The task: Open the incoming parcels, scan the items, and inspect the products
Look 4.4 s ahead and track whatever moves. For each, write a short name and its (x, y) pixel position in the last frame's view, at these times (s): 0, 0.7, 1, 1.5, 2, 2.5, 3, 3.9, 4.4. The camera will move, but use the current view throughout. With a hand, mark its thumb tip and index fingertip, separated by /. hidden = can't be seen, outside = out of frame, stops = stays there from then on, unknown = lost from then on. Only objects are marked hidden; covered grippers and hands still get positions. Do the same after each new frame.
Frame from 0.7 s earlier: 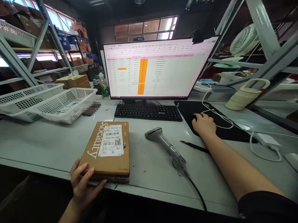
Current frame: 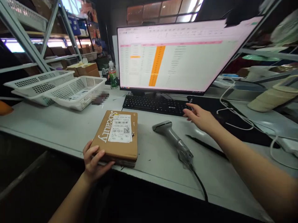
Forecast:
brown cardboard parcel box: (116, 137) (117, 137) (117, 137) (115, 137) (115, 137) (117, 137) (126, 140) (127, 124) (123, 138)
gray barcode scanner: (173, 137) (152, 132) (168, 131) (176, 140) stops
slim black utility knife: (206, 146) (206, 146) (206, 146) (206, 146) (206, 146) (206, 146) (206, 146) (195, 148) (168, 150)
right hand: (183, 113)/(185, 106) (134, 125)/(133, 116) (156, 124)/(157, 115) (183, 117)/(178, 115) (179, 115)/(175, 111) (155, 126)/(151, 114) (121, 181)/(111, 152) (183, 130)/(179, 126) (156, 141)/(150, 129)

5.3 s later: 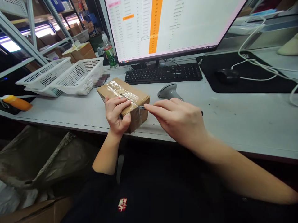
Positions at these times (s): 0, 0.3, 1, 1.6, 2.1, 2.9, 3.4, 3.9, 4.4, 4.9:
brown cardboard parcel box: (126, 103) (125, 104) (127, 103) (127, 103) (127, 104) (127, 104) (127, 104) (124, 102) (132, 107) (140, 106)
slim black utility knife: (145, 108) (144, 111) (145, 107) (145, 108) (143, 109) (144, 111) (159, 100) (158, 123) (143, 79) (156, 126)
left hand: (127, 112)/(130, 103) (126, 112)/(129, 103) (127, 113)/(130, 105) (127, 113)/(130, 105) (127, 113)/(130, 105) (126, 114)/(129, 106) (125, 114)/(128, 106) (97, 91)/(97, 84) (129, 121)/(121, 107) (135, 120)/(134, 106)
right hand: (156, 108)/(145, 106) (155, 113)/(146, 109) (158, 108)/(149, 105) (159, 108)/(151, 105) (154, 112)/(145, 109) (154, 114)/(144, 110) (165, 105)/(158, 100) (156, 116)/(147, 115) (142, 82)/(139, 83) (157, 128)/(150, 124)

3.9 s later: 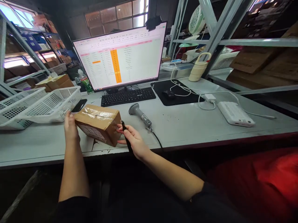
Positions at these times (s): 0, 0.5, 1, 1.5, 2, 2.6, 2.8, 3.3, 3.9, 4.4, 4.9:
brown cardboard parcel box: (98, 124) (104, 127) (110, 125) (112, 126) (112, 124) (113, 124) (112, 124) (105, 128) (109, 129) (102, 132) (100, 131)
slim black utility knife: (127, 136) (112, 104) (124, 139) (129, 134) (129, 133) (129, 130) (129, 129) (138, 128) (133, 108) (133, 115) (129, 116)
left hand: (73, 118)/(73, 111) (103, 140)/(95, 128) (106, 138)/(106, 126) (110, 136)/(109, 128) (112, 134)/(110, 126) (114, 135)/(112, 126) (112, 136)/(111, 126) (104, 137)/(97, 124) (105, 147)/(100, 138) (105, 149)/(101, 144) (104, 150)/(100, 145)
right hand: (122, 131)/(118, 132) (111, 106)/(109, 107) (125, 141)/(119, 139) (129, 135)/(123, 133) (129, 135)/(123, 133) (134, 133)/(129, 131) (133, 132)/(127, 130) (138, 128)/(134, 126) (132, 111)/(129, 107) (108, 131)/(105, 134) (102, 132)/(104, 135)

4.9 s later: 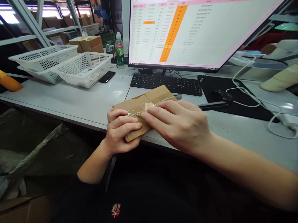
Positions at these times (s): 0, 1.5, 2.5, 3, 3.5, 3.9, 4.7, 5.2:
brown cardboard parcel box: (142, 111) (145, 116) (150, 117) (152, 116) (152, 118) (150, 117) (156, 117) (156, 109)
slim black utility knife: (207, 106) (226, 86) (245, 80) (199, 104) hidden hidden (212, 117) (212, 117)
left hand: (140, 133)/(140, 127) (144, 135)/(146, 129) (144, 137)/(147, 131) (135, 109)/(136, 106) (142, 108)/(140, 104) (138, 105)/(138, 105) (139, 91)/(142, 86) (141, 94)/(144, 90)
right hand: (149, 114)/(145, 118) (160, 109)/(160, 116) (175, 103)/(177, 114) (197, 99)/(197, 102) (159, 117)/(153, 106) (157, 120)/(151, 105) (174, 124)/(170, 128) (160, 106)/(153, 101)

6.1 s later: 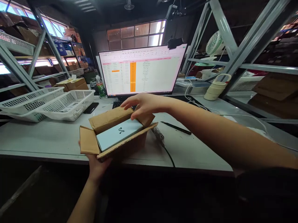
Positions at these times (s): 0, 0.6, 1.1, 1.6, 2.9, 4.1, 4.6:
brown cardboard parcel box: (119, 134) (98, 131) (56, 128) stops
light blue product box: (120, 133) (113, 86) (125, 126) (124, 129) (122, 138) (124, 139) (121, 137)
left hand: (114, 156)/(96, 138) (98, 150)/(81, 137) (70, 138)/(33, 139) (100, 150)/(79, 140) (110, 149)/(112, 137) (112, 148)/(114, 139) (116, 153)/(97, 125)
right hand: (134, 119)/(121, 110) (134, 91)/(124, 81) (134, 128)/(136, 110) (133, 127)/(134, 130) (133, 134)/(130, 135) (135, 132)/(131, 134) (133, 130)/(131, 135)

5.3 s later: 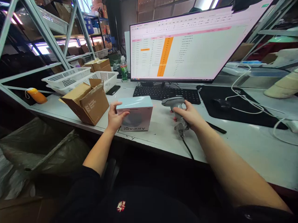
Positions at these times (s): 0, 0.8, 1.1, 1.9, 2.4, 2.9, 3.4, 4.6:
gray barcode scanner: (178, 111) (167, 144) (161, 145) (178, 120) stops
light blue product box: (135, 114) (108, 109) (110, 108) (142, 110) (145, 112) (144, 110) (140, 103) (135, 98)
black computer mouse: (222, 105) (222, 105) (222, 105) (222, 105) (222, 105) (222, 105) (233, 99) (223, 104)
left hand: (130, 112)/(121, 104) (115, 100)/(122, 96) (116, 99)/(123, 94) (132, 112)/(127, 102) (135, 124)/(126, 108) (134, 119)/(128, 107) (133, 98)/(127, 93) (128, 95)/(123, 90)
right hand: (172, 108)/(173, 102) (165, 143)/(153, 137) (159, 143)/(151, 139) (169, 119)/(174, 99) (155, 122)/(149, 108) (153, 120)/(147, 107) (220, 94)/(228, 89) (217, 102)/(222, 99)

